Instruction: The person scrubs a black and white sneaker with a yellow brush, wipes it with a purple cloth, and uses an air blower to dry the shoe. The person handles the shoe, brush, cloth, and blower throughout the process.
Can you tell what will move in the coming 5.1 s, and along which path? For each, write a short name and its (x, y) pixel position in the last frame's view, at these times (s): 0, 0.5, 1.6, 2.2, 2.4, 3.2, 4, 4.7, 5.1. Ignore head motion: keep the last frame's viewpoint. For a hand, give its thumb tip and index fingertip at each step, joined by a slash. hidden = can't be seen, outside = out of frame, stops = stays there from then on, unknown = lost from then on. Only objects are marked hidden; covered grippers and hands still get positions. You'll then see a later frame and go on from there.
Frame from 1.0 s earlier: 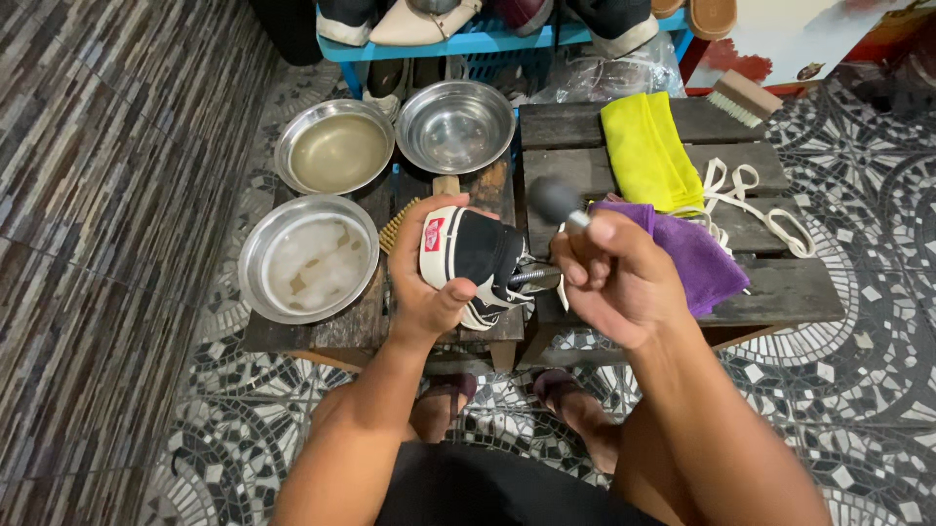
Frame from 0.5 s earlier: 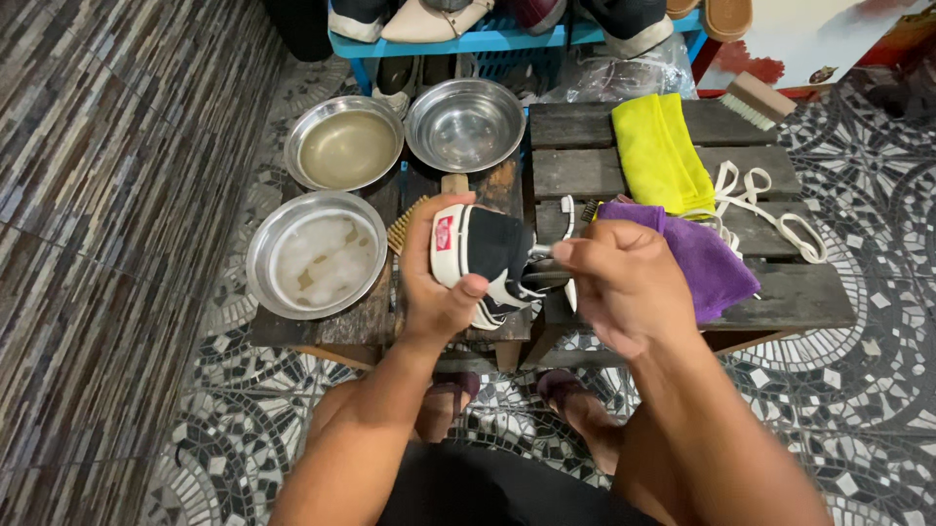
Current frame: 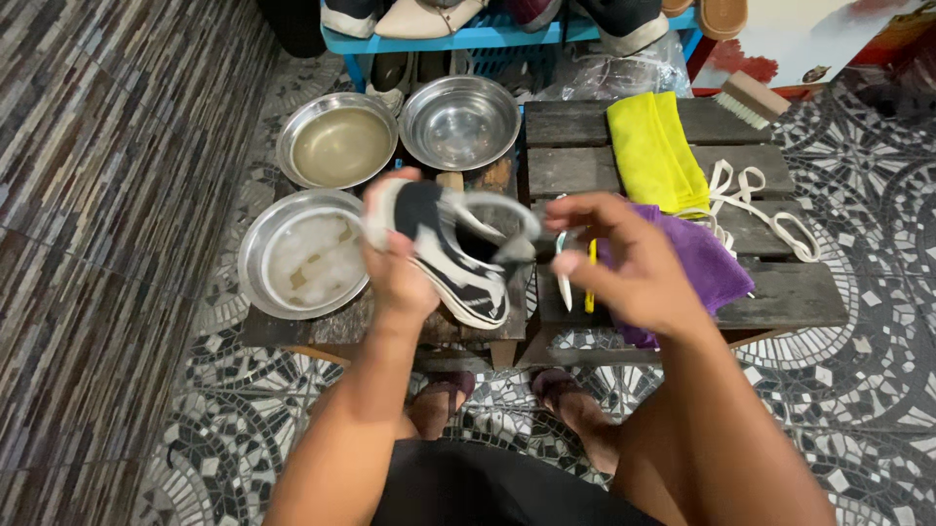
black and white sneaker: (450, 254) (410, 260) (449, 232) (461, 247) (459, 247) (466, 261) (450, 215) (485, 197) (486, 198)
metal spring shoe tree: (500, 207) (333, 189) (382, 185) (413, 195) (411, 196) (425, 191) (400, 116) (417, 116) (418, 114)
left hand: (388, 240)/(408, 177) (285, 230)/(345, 177) (399, 227)/(333, 160) (459, 225)/(372, 157) (461, 227)/(378, 162) (449, 214)/(401, 163) (411, 208)/(418, 192) (364, 228)/(422, 186) (361, 234)/(415, 189)
right hand: (552, 265)/(549, 206) (502, 306)/(466, 265) (512, 278)/(504, 236) (482, 280)/(499, 247) (484, 282)/(494, 249) (477, 275)/(485, 255) (537, 225)/(519, 202) (593, 191)/(570, 177) (604, 188)/(582, 168)

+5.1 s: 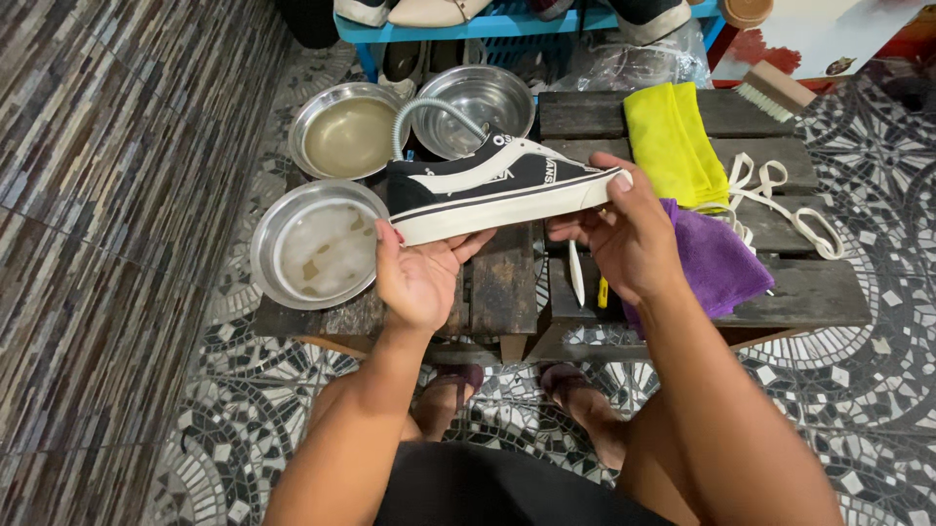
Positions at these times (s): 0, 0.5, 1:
metal spring shoe tree: (433, 104) (424, 95) (400, 139)
left hand: (373, 225)/(429, 180) (370, 200)/(421, 177) (362, 185)/(418, 167)
right hand: (622, 181)/(600, 161) (645, 192)/(617, 160) (637, 204)/(618, 144)

